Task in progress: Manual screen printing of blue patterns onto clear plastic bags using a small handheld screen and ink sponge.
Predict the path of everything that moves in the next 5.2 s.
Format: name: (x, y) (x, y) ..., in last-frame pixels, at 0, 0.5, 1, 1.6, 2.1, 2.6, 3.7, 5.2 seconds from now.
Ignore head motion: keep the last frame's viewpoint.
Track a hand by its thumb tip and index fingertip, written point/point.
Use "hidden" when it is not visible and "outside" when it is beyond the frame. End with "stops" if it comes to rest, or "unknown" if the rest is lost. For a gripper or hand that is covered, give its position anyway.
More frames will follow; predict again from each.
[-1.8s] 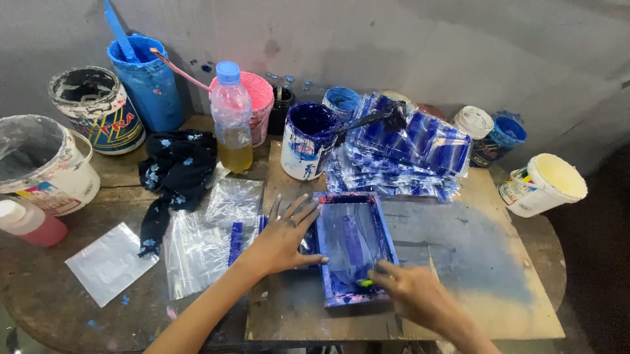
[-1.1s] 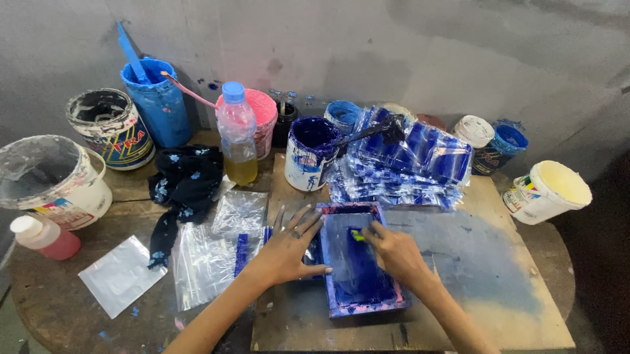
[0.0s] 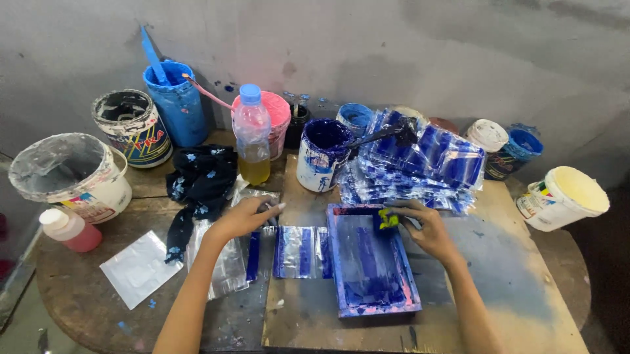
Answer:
yellow-green ink sponge: (388, 218) (388, 218) (388, 218) (389, 217) (390, 218) (391, 217) (531, 231) (527, 226)
blue screen printing frame: (372, 261) (372, 261) (372, 258) (373, 258) (375, 257) (375, 255) (511, 260) (519, 258)
blue-striped plastic bag strip: (307, 252) (306, 251) (305, 251) (306, 253) (307, 253) (306, 252) (320, 255) (323, 252)
left hand: (280, 204)/(275, 209) (283, 221)/(274, 212) (258, 229)/(266, 213) (258, 233)/(265, 217) (259, 234)/(267, 218) (253, 229)/(260, 214) (272, 231)/(268, 231) (259, 228)/(261, 228)
right hand: (397, 220)/(386, 212) (410, 219)/(400, 203) (392, 244)/(396, 202) (394, 247)/(396, 213) (400, 248)/(401, 213) (398, 250)/(400, 217) (529, 256)/(541, 223) (386, 244)/(385, 233)

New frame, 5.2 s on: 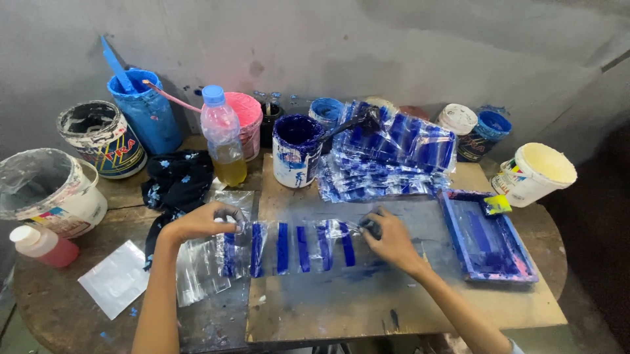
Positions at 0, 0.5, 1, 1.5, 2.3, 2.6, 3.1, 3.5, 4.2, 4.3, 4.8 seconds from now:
blue-striped plastic bag strip: (299, 247) (374, 219) (436, 168) (403, 138) stops
black cloth with blue flowers: (177, 188) (177, 188) (177, 188) (177, 188) (177, 188) (177, 188) (177, 188) (177, 188) (177, 185) (176, 189) (247, 210)
left hand: (233, 228)/(236, 228) (322, 211)/(318, 210) (379, 146)/(372, 157) (346, 100)/(350, 102) (351, 96)/(349, 102) (362, 99)/(349, 93) (352, 107)/(340, 95) (358, 188)/(361, 164) (182, 189)/(175, 187) (168, 169)/(159, 169) (328, 222)/(328, 217)
right hand: (361, 233)/(360, 223) (440, 217)/(440, 212) (506, 157)/(503, 157) (469, 143)/(470, 137) (460, 144)/(461, 137) (460, 148)/(462, 140) (447, 173)/(448, 163) (415, 193)/(415, 186) (360, 202)/(356, 190) (364, 198)/(359, 188) (328, 229)/(327, 216)

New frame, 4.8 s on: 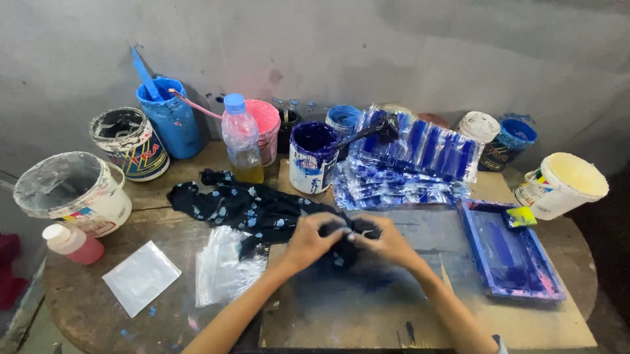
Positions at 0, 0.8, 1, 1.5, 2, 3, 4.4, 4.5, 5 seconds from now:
left hand: (346, 228)/(346, 223) (336, 230)/(335, 220) (337, 231)/(334, 222) (339, 229)/(342, 229) (345, 239)/(343, 234) (345, 247)/(345, 242) (342, 231)/(343, 224) (344, 231)/(345, 224) (340, 235)/(351, 228)
right hand: (346, 235)/(345, 222) (350, 237)/(345, 227) (346, 241)/(339, 230) (350, 234)/(346, 232) (348, 239)/(352, 236) (345, 249)/(356, 244) (350, 234)/(354, 237) (349, 235)/(352, 237) (348, 235)/(352, 243)

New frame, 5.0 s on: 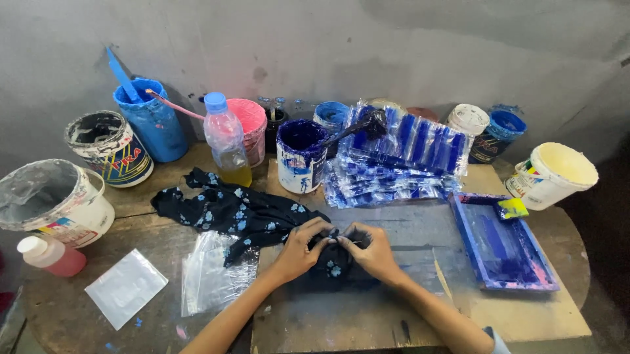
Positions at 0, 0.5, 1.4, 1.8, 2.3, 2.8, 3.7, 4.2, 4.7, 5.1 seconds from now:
left hand: (329, 237)/(340, 229) (334, 240)/(334, 236) (330, 234)/(325, 231) (322, 224)/(324, 221) (317, 222)/(321, 213) (325, 222)/(328, 218) (320, 228)/(323, 218) (320, 227)/(321, 219) (311, 218)/(314, 205) (312, 221)/(316, 219)
right hand: (337, 236)/(342, 244) (335, 238)/(339, 239) (339, 242)/(340, 238) (343, 233)/(339, 225) (359, 217)/(348, 207) (346, 230)/(342, 223) (341, 251)/(332, 238) (334, 256)/(328, 245) (336, 254)/(330, 239) (331, 263)/(326, 257)

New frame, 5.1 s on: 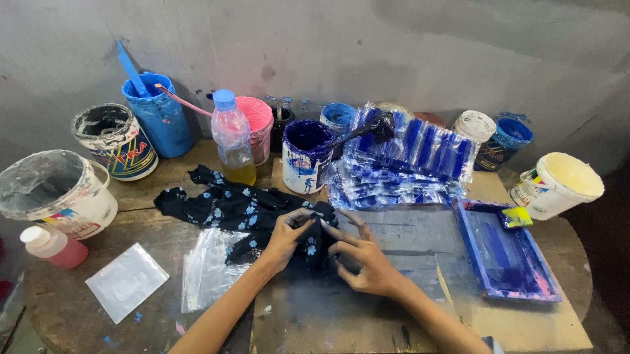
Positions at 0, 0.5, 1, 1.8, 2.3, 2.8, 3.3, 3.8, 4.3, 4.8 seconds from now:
left hand: (317, 221)/(320, 219) (315, 217)/(316, 209) (324, 227)/(325, 221) (328, 218)/(336, 220) (333, 228)/(332, 217) (323, 223)/(316, 231) (319, 219)/(322, 222) (313, 213)/(311, 228) (324, 220)/(320, 224) (288, 195)/(288, 189)
right hand: (334, 264)/(330, 258) (339, 260)/(332, 253) (337, 271)/(332, 271) (345, 240)/(341, 215) (333, 250)/(324, 223) (331, 262)/(323, 230) (335, 252)/(327, 222) (335, 249)/(319, 229) (339, 248)/(323, 225) (346, 248)/(329, 220)

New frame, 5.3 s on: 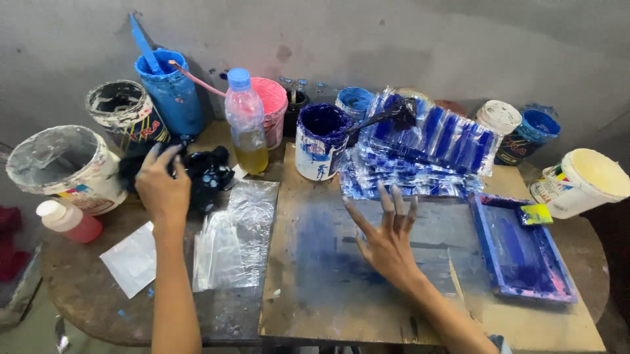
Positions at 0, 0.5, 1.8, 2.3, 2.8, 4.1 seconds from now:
black cloth with blue flowers: (192, 178) (175, 180) stops
clear plastic bag strip: (226, 246) (233, 246) (344, 204) (344, 213) (342, 212) (356, 194)
clear plastic bag strip: hidden hidden (232, 255) (234, 259) (248, 222) hidden
left hand: (176, 160)/(179, 149) (251, 229)/(251, 218) (256, 216)/(242, 187) (244, 243)/(240, 229) (245, 197)/(245, 192) (292, 192)/(287, 176)
right hand: (360, 226)/(342, 203) (358, 232)/(341, 204) (389, 204)/(389, 199) (399, 210)/(398, 204) (397, 210)/(402, 194) (423, 187)/(422, 191)

